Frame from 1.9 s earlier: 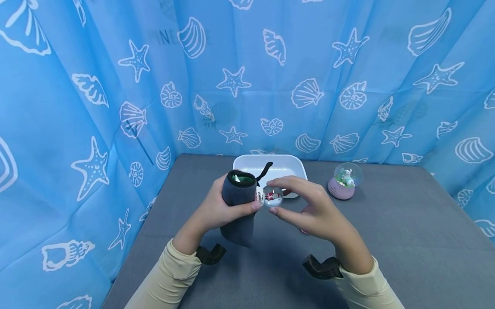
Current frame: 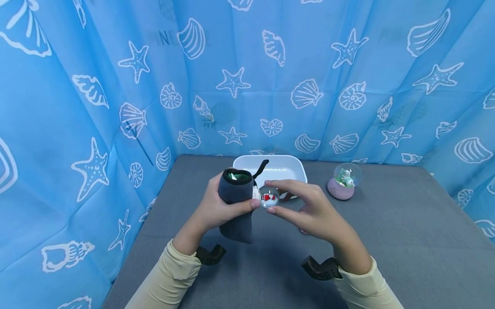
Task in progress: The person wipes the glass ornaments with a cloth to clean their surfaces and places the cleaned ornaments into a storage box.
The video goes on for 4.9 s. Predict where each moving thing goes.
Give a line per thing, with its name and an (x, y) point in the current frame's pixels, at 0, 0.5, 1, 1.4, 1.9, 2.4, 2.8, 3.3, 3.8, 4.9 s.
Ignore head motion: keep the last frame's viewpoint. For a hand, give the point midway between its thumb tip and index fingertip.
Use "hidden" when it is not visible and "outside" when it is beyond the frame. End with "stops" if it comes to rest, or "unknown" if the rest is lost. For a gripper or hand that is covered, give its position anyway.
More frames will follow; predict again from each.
left hand: (259, 190) (261, 192) (265, 196) (260, 194) (261, 193) (252, 183) (253, 184) (256, 187) stops

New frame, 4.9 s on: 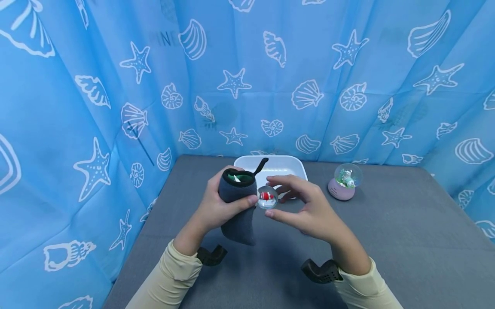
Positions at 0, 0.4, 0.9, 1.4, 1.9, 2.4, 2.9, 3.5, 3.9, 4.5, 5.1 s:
dark gray cloth pouch: (237, 205) (238, 205) (240, 205) (240, 206) (242, 208) (241, 208) (234, 203) (229, 200) stops
small snow globe with white base and red figure: (267, 197) (268, 197) (269, 199) (269, 198) (270, 202) (271, 200) (278, 194) (276, 181) (267, 175) (263, 177) (261, 182)
left hand: (257, 186) (257, 186) (260, 187) (260, 189) (263, 193) (261, 192) (252, 184) (246, 180) stops
right hand: (273, 197) (273, 201) (274, 202) (274, 199) (276, 198) (276, 196) (287, 185) (279, 177) (268, 169) (264, 174) (261, 179)

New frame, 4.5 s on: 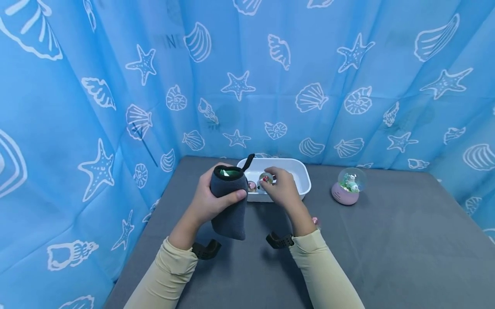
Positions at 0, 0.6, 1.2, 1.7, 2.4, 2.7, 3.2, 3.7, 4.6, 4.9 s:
small snow globe with bright pink base: (315, 223) (315, 223) (315, 223) (315, 223) (315, 223) (315, 223) (315, 223) (315, 223) (298, 232) (299, 231)
right hand: (267, 176) (264, 181) (265, 183) (265, 176) (302, 205) (315, 214) (316, 215) (322, 219) (316, 227) (314, 227)

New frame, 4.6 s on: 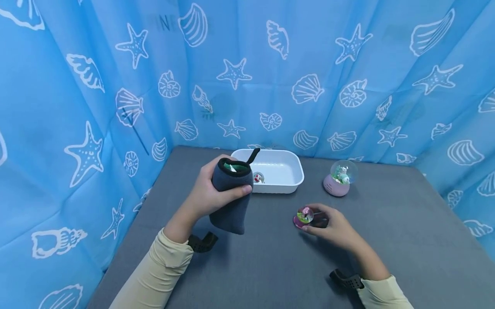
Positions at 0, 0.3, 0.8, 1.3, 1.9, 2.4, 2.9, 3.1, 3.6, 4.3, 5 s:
dark gray cloth pouch: (230, 195) (231, 195) (233, 196) (233, 197) (233, 197) (234, 198) (233, 198) (234, 200) (236, 202) (243, 203) (241, 200)
small snow globe with bright pink base: (304, 217) (304, 217) (304, 219) (303, 220) (302, 219) (304, 213) (298, 205) (291, 202) (271, 199) (270, 196) (268, 191)
left hand: (250, 177) (250, 177) (252, 178) (253, 178) (253, 179) (254, 179) (254, 179) (256, 179) (258, 182) (267, 185) (264, 183)
right hand: (309, 218) (308, 218) (308, 221) (307, 221) (306, 221) (308, 212) (308, 204) (302, 205) (278, 201) (272, 198) (276, 195)

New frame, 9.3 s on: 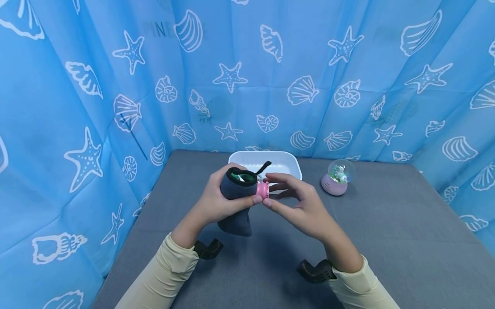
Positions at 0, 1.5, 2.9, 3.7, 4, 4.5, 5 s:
small snow globe with bright pink base: (261, 188) (261, 188) (287, 184) (275, 196) (273, 196) (268, 195) (267, 193)
right hand: (270, 190) (271, 193) (289, 182) (273, 198) stops

